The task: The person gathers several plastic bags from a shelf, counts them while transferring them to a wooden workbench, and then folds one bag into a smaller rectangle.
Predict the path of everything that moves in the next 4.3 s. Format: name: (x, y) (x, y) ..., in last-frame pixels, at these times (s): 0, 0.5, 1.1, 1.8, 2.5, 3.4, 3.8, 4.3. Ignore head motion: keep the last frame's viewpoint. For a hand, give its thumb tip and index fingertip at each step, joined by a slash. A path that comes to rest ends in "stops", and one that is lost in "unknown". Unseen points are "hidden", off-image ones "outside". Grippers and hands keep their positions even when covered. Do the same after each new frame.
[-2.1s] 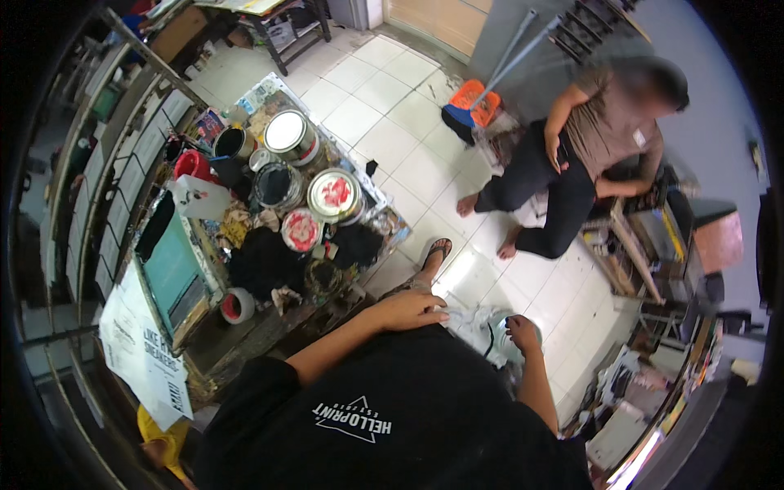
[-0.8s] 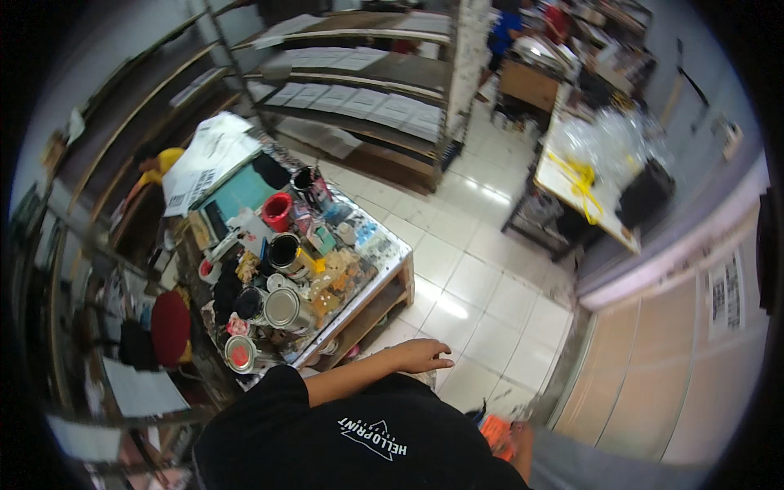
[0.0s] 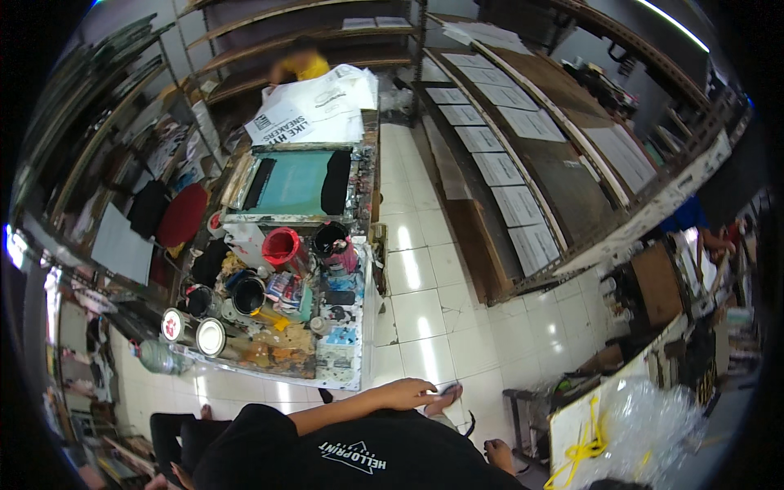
white Count//Active plastic bag: hidden (329, 109) (329, 109) (329, 109) (329, 109) (338, 127) (327, 138) (335, 78)
left hand: (437, 400)/(434, 392) (477, 290)/(465, 289) (452, 162)/(446, 168) (452, 85)/(448, 94) (387, 90)/(383, 96) (351, 120)/(352, 129) (351, 126)/(353, 132) (347, 118)/(349, 125)
right hand: (487, 443)/(486, 447) (513, 292)/(512, 292) (489, 162)/(488, 163) (488, 79)/(487, 76) (408, 62)/(403, 61) (339, 83)/(335, 84) (331, 96)/(325, 96) (340, 41)/(334, 40)

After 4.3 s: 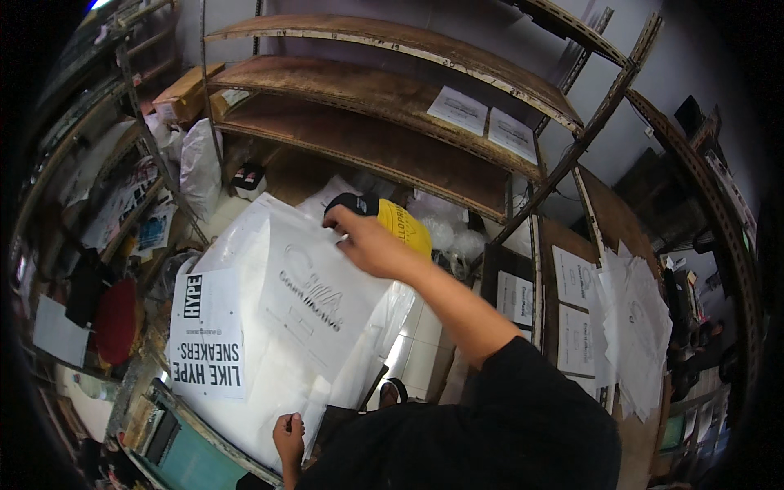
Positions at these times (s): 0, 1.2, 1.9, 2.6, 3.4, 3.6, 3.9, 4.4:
white Count//Active plastic bag: (316, 300) (588, 191) (612, 224) hidden hidden hidden hidden hidden
left hand: (296, 415)/(298, 419) (324, 374)/(321, 377) (355, 365)/(347, 367) (388, 393)/(381, 392) (335, 425)/(329, 421) (328, 425)/(323, 422) (322, 426)/(317, 422) (323, 423)/(317, 419)
right hand: (342, 244)/(330, 230) (645, 198)/(637, 181) (647, 241)/(647, 229) (466, 226)/(455, 213) (379, 280)/(402, 269) (378, 284)/(400, 275) (381, 280)/(391, 274) (371, 276)/(375, 272)

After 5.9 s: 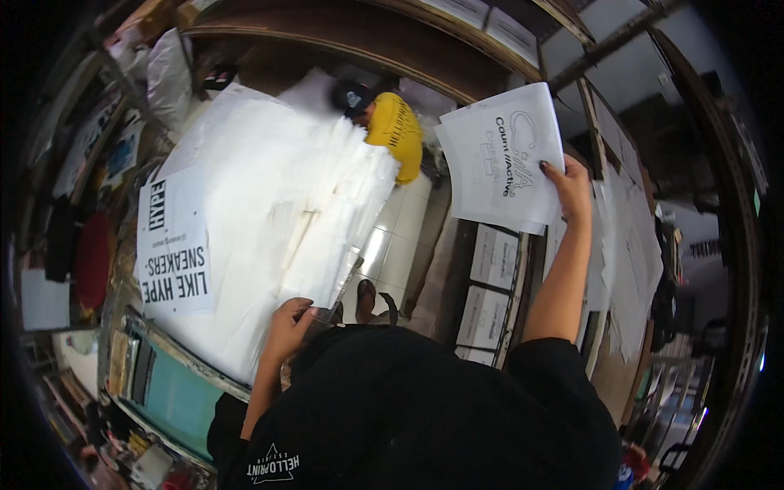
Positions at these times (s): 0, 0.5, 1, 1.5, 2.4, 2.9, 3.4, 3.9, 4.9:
white Count//Active plastic bag: (500, 157) (486, 218) (460, 241) (454, 238) (474, 254) stops
bunch of white printed plastic bags: (628, 257) (628, 257) (628, 257) (628, 257) (628, 257) (628, 257) (628, 257) (628, 257) (652, 248)
left hand: (314, 310)/(310, 304) (336, 308)/(331, 302) (352, 306)/(344, 299) (362, 317)/(356, 310) (377, 318)/(371, 311) (411, 327)/(409, 317) (466, 361)/(468, 347) (577, 324)/(596, 294) (577, 303)/(607, 267)
right hand: (539, 165)/(538, 156) (504, 219)/(508, 211) (470, 245)/(476, 238) (478, 256)/(483, 255) (439, 318)/(453, 311) (467, 314)/(485, 293) (566, 396)/(593, 378) (620, 362)/(635, 348) (640, 253)/(658, 227)

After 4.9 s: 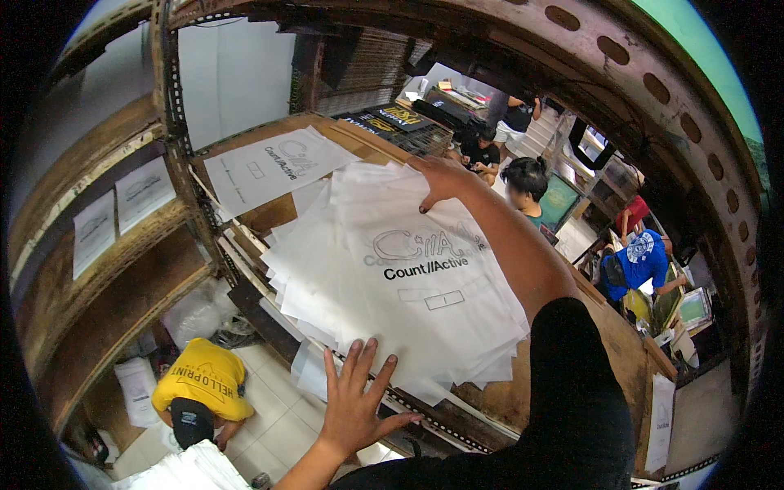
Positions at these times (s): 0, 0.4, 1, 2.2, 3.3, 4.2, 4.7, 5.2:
bunch of white printed plastic bags: (410, 279) (407, 280) (427, 269) outside outside outside outside outside
stack of white printed plastic bags: hidden hidden hidden hidden (404, 255) (404, 255) (399, 271) (391, 285)
left hand: (415, 420)/(395, 358) (418, 416)/(394, 358) (347, 450)/(341, 430) outside outside outside (374, 451)/(344, 419) (357, 383)/(339, 357)
right hand: (427, 213)/(412, 160) (433, 210)/(426, 183) (472, 193)/(460, 164) unknown

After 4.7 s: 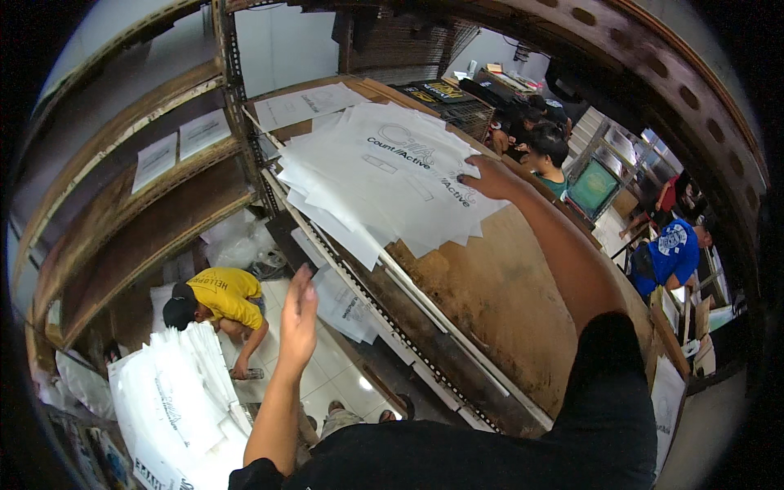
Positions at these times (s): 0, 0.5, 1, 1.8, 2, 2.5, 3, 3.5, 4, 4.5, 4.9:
stack of white printed plastic bags: (386, 178) (381, 192) (369, 174) (388, 184) (390, 187) (384, 180) (385, 186) (377, 182) (371, 184) stops
left hand: (310, 290)/(302, 268) (321, 241)/(321, 233) (316, 229)/(332, 227) (309, 222)/(327, 220) (306, 223)/(324, 219) (309, 224)/(325, 219) (313, 227)/(329, 223) (316, 228)/(334, 229) (319, 227)/(336, 234) (321, 218)/(315, 212) (320, 200)/(323, 198)
right hand: (460, 181)/(468, 162) (434, 138)/(437, 123) (423, 110)/(417, 102) (501, 186)/(507, 171) (492, 186)/(499, 170) (483, 148)/(486, 133) (435, 148)/(445, 127) (429, 143)/(435, 127) (410, 136)/(419, 110) (429, 141)/(441, 128) (421, 141)/(431, 122)

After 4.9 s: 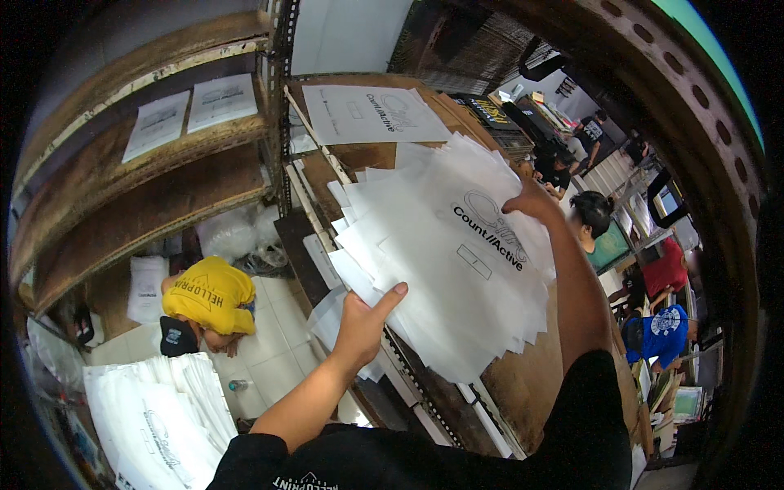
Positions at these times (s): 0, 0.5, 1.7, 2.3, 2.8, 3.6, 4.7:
stack of white printed plastic bags: (443, 257) (440, 256) (441, 253) (440, 259) (445, 233) (441, 242) (458, 264)
left hand: (403, 289)/(399, 276) (401, 288)/(394, 270) (401, 291)/(393, 271) (401, 293)/(389, 268) (410, 304)/(400, 288) (410, 307)/(401, 294) (392, 281)/(396, 271)
right hand: (503, 206)/(514, 183) (512, 237)/(497, 206) (499, 211)/(503, 182) (501, 265)/(497, 247) (503, 164)/(499, 131) (474, 159)/(468, 137) (524, 237)/(526, 218)

